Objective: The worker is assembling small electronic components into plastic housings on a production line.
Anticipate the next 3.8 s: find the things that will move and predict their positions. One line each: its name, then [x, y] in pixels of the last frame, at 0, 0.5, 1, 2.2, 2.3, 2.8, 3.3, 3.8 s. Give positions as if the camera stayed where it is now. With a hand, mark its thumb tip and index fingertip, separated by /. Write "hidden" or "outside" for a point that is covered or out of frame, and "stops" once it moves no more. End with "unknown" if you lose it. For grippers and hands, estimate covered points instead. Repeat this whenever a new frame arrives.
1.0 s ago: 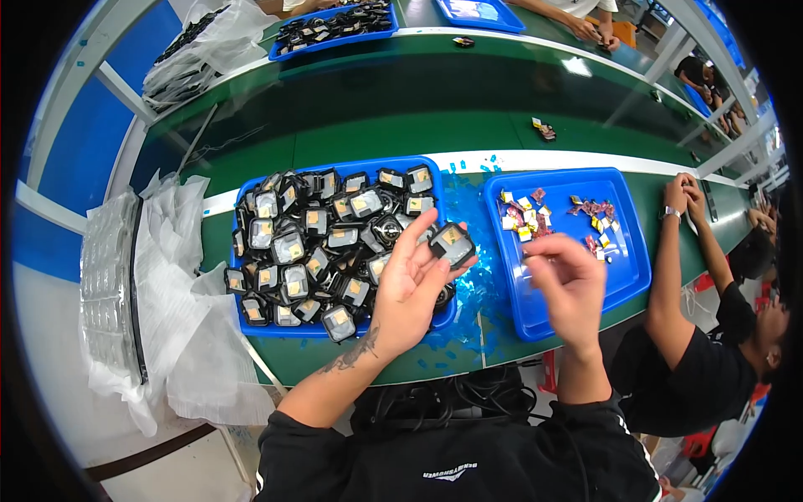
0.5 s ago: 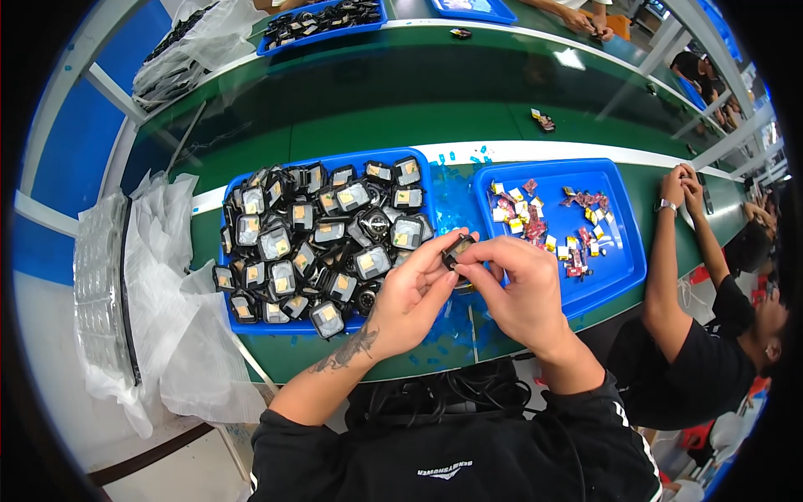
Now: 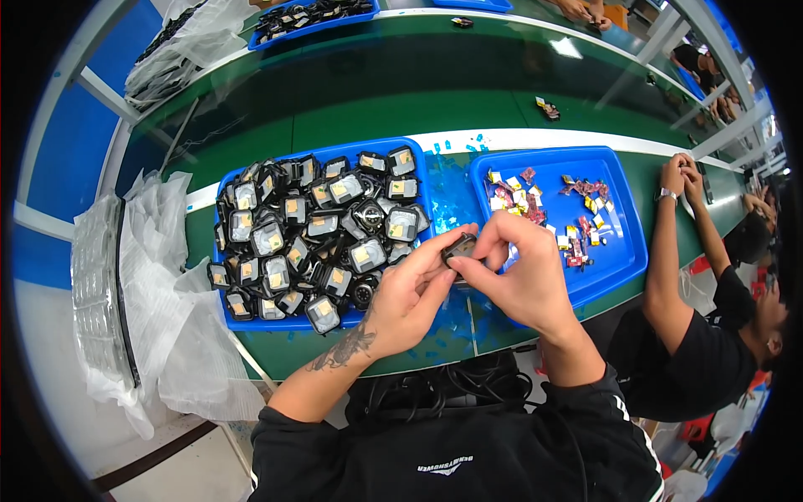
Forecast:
black plastic housing with grey screen backing: [460, 248] [443, 238] [442, 246] [457, 255] [456, 253] [456, 139] [475, 121] [491, 108]
red circuit board with yellow battery: hidden [468, 249] [467, 269] [467, 275] [465, 272] [463, 150] [473, 127] [480, 108]
left hand: [447, 275]/[457, 230] [434, 253]/[444, 217] [446, 269]/[464, 246] [453, 281]/[469, 245] [452, 280]/[469, 244] [446, 269]/[446, 224] [451, 296]/[473, 282] [439, 280]/[454, 268]
right hand: [464, 263]/[480, 256] [485, 272]/[484, 234] [479, 263]/[476, 251] [470, 270]/[488, 246] [465, 269]/[485, 243] [470, 147]/[474, 121] [446, 115]/[452, 109] [391, 184]/[392, 167]

